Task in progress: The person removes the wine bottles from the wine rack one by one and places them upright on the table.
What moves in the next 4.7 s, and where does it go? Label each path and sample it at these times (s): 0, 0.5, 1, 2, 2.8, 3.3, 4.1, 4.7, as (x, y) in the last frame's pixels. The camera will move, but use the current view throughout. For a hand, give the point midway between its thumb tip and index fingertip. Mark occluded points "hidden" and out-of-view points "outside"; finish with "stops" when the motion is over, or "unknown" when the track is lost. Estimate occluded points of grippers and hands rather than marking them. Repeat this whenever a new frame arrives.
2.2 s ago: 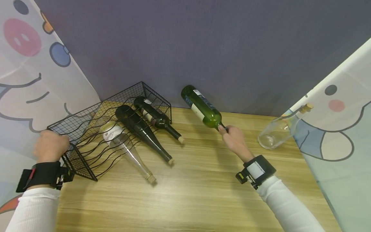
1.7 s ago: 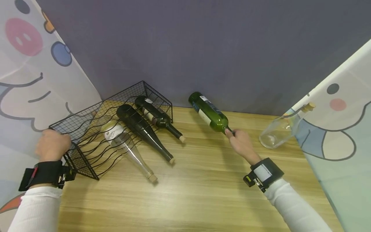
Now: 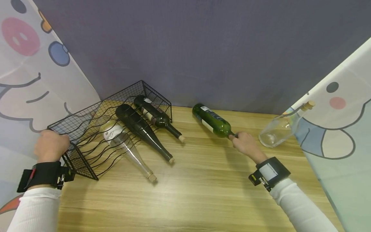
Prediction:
green wine bottle with dark label: (218, 124) (218, 122) (221, 116) (222, 115) (224, 114) (218, 114) (212, 116) (217, 114)
right hand: (234, 142) (234, 133) (242, 117) (248, 110) (240, 109) (230, 114) (216, 117) (225, 108)

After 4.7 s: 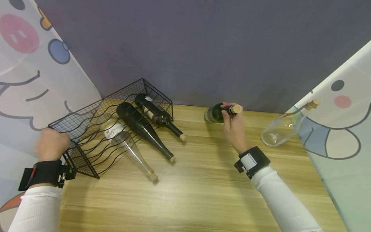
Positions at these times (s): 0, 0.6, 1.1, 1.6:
right hand: (227, 107) (229, 99) (232, 96) (234, 95)

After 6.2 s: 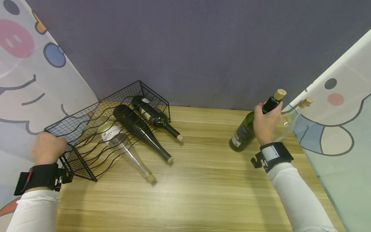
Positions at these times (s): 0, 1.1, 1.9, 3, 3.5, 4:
green wine bottle with dark label: (251, 126) (273, 130) (286, 133) (298, 136) stops
left hand: (41, 143) (44, 145) (47, 145) (46, 144) (48, 145) (49, 145)
right hand: (268, 101) (298, 103) (314, 108) (332, 111) (340, 109) (345, 83)

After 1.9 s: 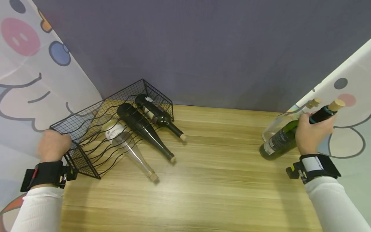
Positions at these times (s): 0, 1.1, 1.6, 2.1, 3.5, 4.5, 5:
green wine bottle with dark label: (292, 134) (304, 138) stops
right hand: (322, 108) (341, 112) (349, 110) (356, 83) (170, 124) (141, 157) (140, 164)

